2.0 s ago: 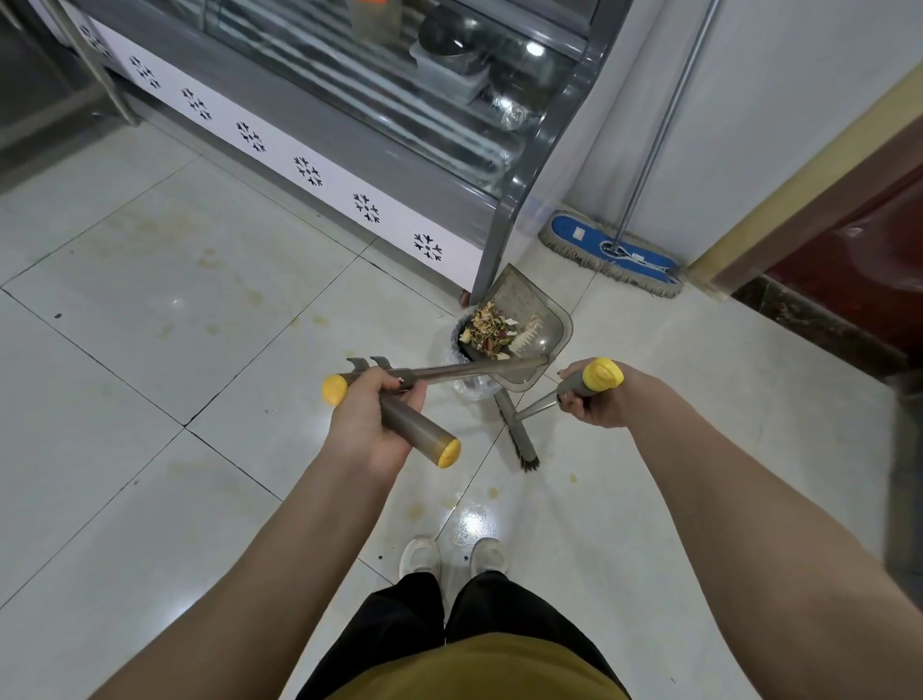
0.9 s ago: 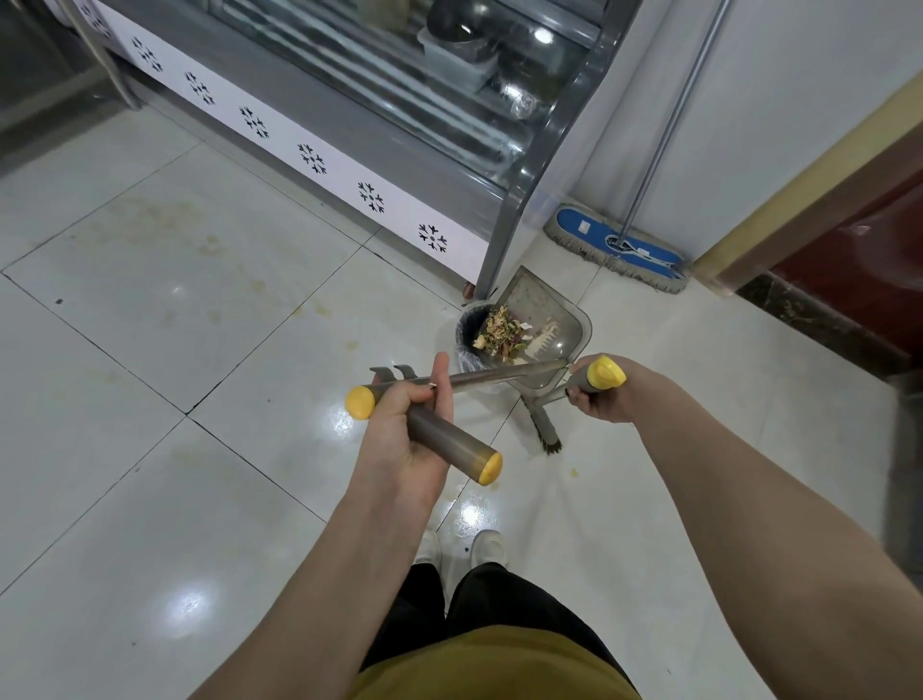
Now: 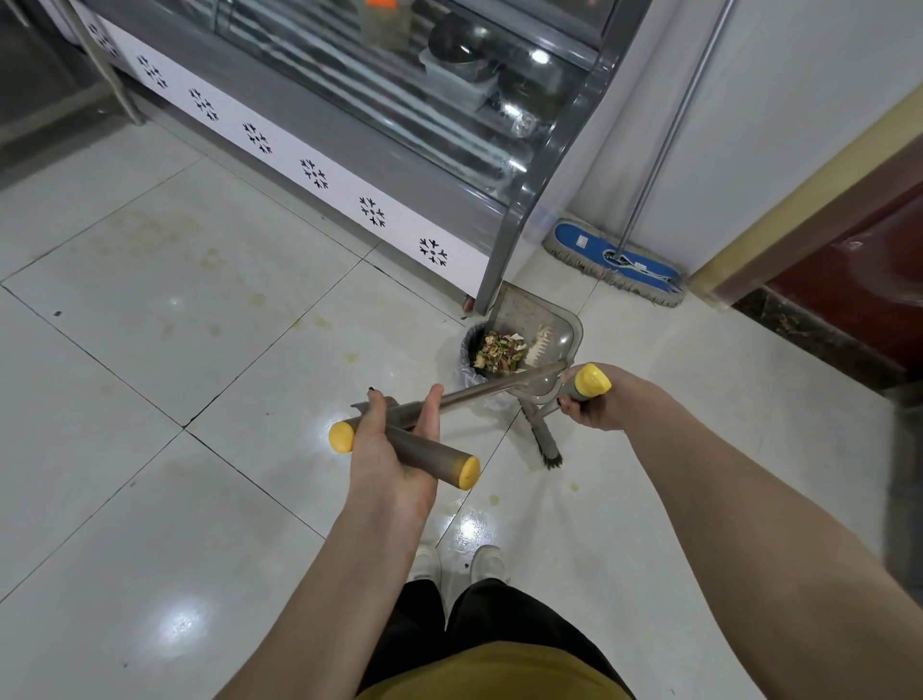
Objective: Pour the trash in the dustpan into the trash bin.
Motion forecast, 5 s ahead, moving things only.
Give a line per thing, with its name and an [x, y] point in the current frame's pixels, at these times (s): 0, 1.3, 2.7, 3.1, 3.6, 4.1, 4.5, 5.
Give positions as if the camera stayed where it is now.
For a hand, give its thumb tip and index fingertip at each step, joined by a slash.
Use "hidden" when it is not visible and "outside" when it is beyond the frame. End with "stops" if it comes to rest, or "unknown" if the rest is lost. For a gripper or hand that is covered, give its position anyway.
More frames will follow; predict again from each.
grey long-handled dustpan: [534, 349] [493, 344] [500, 362] [500, 367] [515, 369] [568, 366] [597, 375] [632, 374]
grey broom with yellow tip: [549, 410] [534, 411] [540, 421] [536, 425] [546, 426] [585, 421] [602, 413] [614, 415]
pile of food scraps: [500, 354] [474, 365] hidden hidden hidden hidden hidden hidden
left hand: [387, 383]/[401, 392] [265, 447]/[280, 442] [294, 423]/[316, 429] [300, 411]/[323, 418] [383, 371]/[382, 379] [457, 334]/[459, 334] [480, 319]/[476, 319] [552, 292]/[549, 283]
right hand: [563, 380]/[569, 388] [551, 377]/[555, 383] [554, 387]/[560, 394] [546, 389]/[550, 398] [560, 395]/[565, 403] [599, 399]/[606, 405] [611, 393]/[622, 400] [622, 395]/[634, 400]

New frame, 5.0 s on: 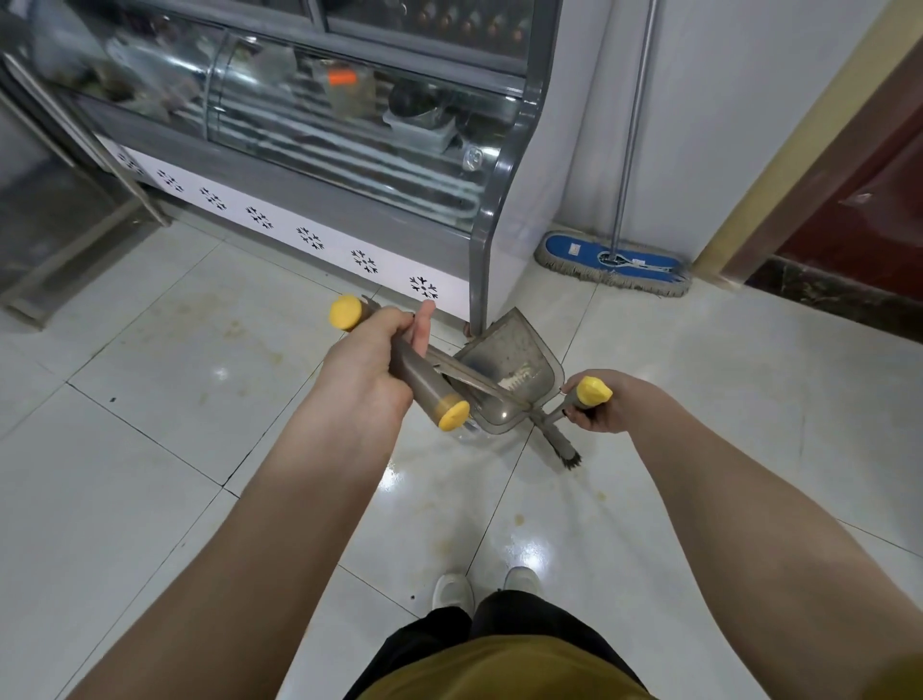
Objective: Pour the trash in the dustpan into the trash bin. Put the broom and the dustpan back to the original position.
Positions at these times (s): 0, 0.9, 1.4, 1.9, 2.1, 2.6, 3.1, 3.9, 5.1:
grey long-handled dustpan: [502, 375] [515, 438] [559, 465] [620, 420] [630, 380] [609, 295] [590, 269] [561, 271] [545, 271]
grey broom with yellow tip: [557, 416] [615, 436] [658, 427] [702, 368] [705, 349] [680, 279] [640, 256] [574, 254] [539, 263]
left hand: [416, 315]/[407, 309] [517, 241]/[515, 227] [649, 244]/[630, 243] [743, 184]/[735, 172] [741, 173]/[740, 161] [669, 126]/[674, 116] [625, 119]/[630, 113] [557, 142]/[559, 136] [507, 142]/[494, 133]
right hand: [564, 395]/[571, 398] [634, 388]/[636, 401] [720, 378]/[722, 393] [806, 290]/[809, 296] [807, 253]/[810, 256] [742, 163]/[746, 166] [678, 134]/[679, 134] [580, 143]/[581, 148] [512, 156]/[521, 163]

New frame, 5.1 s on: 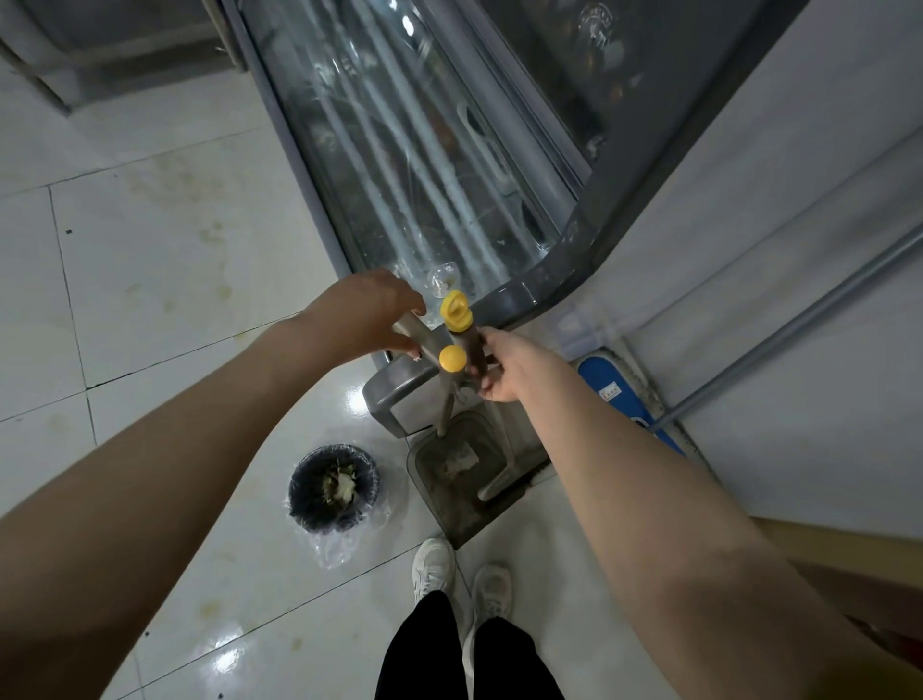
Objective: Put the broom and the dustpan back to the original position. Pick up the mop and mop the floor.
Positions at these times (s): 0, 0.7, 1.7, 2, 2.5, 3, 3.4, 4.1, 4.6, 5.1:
grey long-handled dustpan: [461, 469] [460, 484] [422, 374] stops
grey broom with yellow tip: [498, 426] [479, 420] stops
blue flat mop: [646, 426] [646, 426] [646, 426] [646, 426] [646, 426] [646, 426] outside outside outside outside
left hand: [418, 345]/[424, 307] [413, 336]/[417, 293] outside/[915, 210] outside outside outside outside outside outside outside
right hand: [470, 333]/[466, 358] [481, 343]/[483, 362] outside outside outside outside outside outside outside unknown

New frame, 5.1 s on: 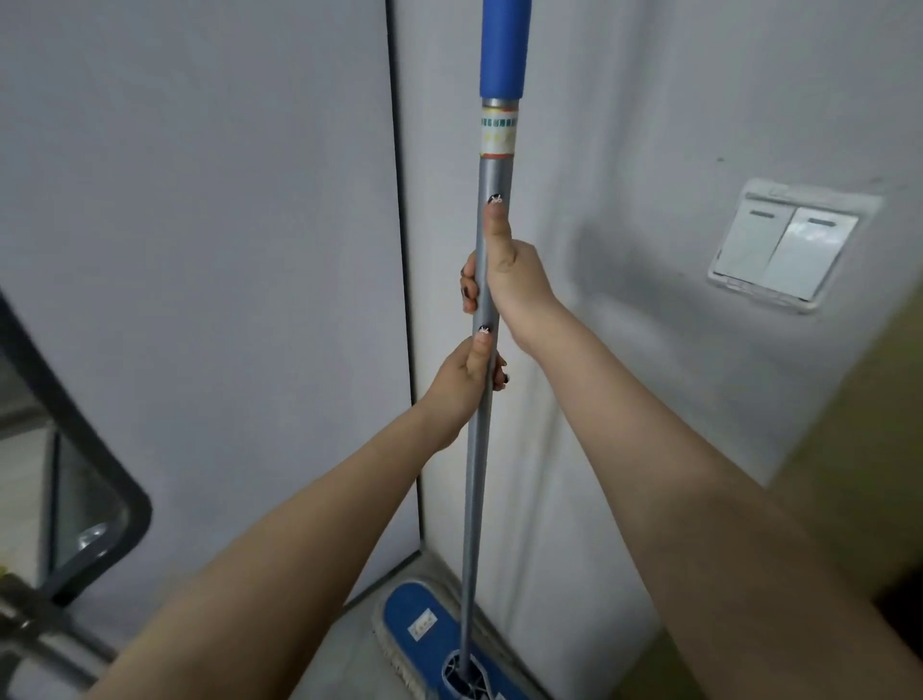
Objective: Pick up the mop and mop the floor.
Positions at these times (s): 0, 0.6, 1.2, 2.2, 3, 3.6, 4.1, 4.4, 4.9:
blue flat mop: [464, 671] outside hidden hidden hidden hidden hidden hidden hidden
left hand: [483, 323]/[499, 364] [500, 431]/[522, 495] outside unknown
right hand: [488, 198]/[472, 277] [511, 227]/[477, 366] unknown

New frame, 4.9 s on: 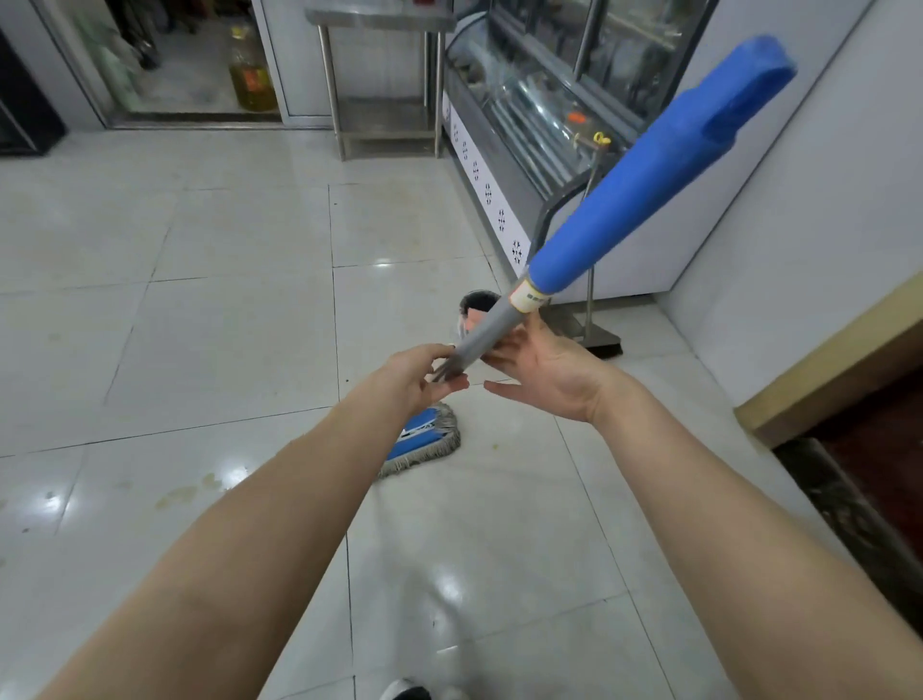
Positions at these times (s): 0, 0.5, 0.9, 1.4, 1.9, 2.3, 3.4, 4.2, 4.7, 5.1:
blue flat mop: [414, 437] [344, 447] [342, 454] [354, 456] [420, 486] [507, 543] [448, 400] [378, 312] [383, 314] [392, 296]
left hand: [461, 359]/[447, 363] [481, 420]/[478, 421] [488, 489]/[482, 492] [480, 524]/[470, 542] [525, 558]/[511, 555] [629, 628]/[615, 618] [518, 478]/[517, 477] [461, 376]/[453, 374] [452, 369]/[451, 378] [454, 349]/[453, 353]
right hand: [511, 296]/[458, 321] [479, 411]/[462, 439] [508, 518]/[500, 527] [476, 577]/[481, 604] [534, 621]/[557, 640] outside [512, 479]/[521, 513] [439, 366]/[445, 370] [435, 368]/[441, 375] [440, 343]/[447, 351]

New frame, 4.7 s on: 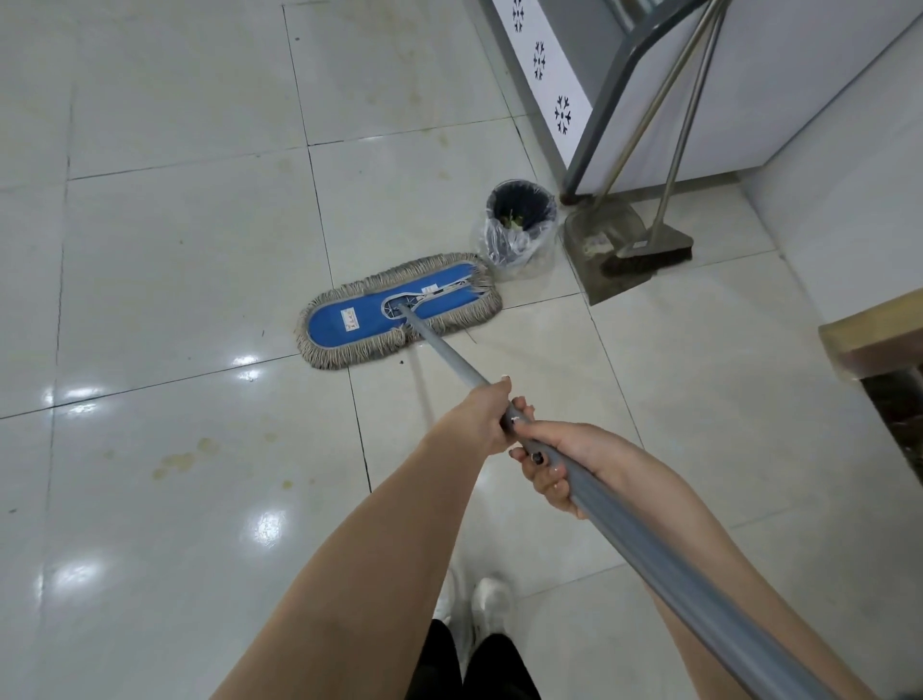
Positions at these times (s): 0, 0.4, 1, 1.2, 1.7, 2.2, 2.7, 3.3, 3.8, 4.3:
blue flat mop: [399, 307] [410, 268] [327, 109] [307, 63] [312, 58] [339, 128] [342, 99] outside outside outside
left hand: [515, 380]/[516, 399] [515, 342]/[516, 355] [430, 191]/[431, 202] [407, 147]/[408, 156] [404, 156]/[402, 165] [444, 236]/[440, 237] [440, 188]/[434, 197] [410, 62]/[408, 73] [405, 30]/[400, 34] [428, 68]/[422, 77]
right hand: [504, 424]/[523, 456] [506, 366]/[525, 396] [404, 174]/[410, 189] [379, 122]/[381, 132] [377, 127]/[376, 139] [413, 209]/[413, 232] [403, 172]/[411, 185] [376, 24]/[377, 29] outside [398, 38]/[399, 42]

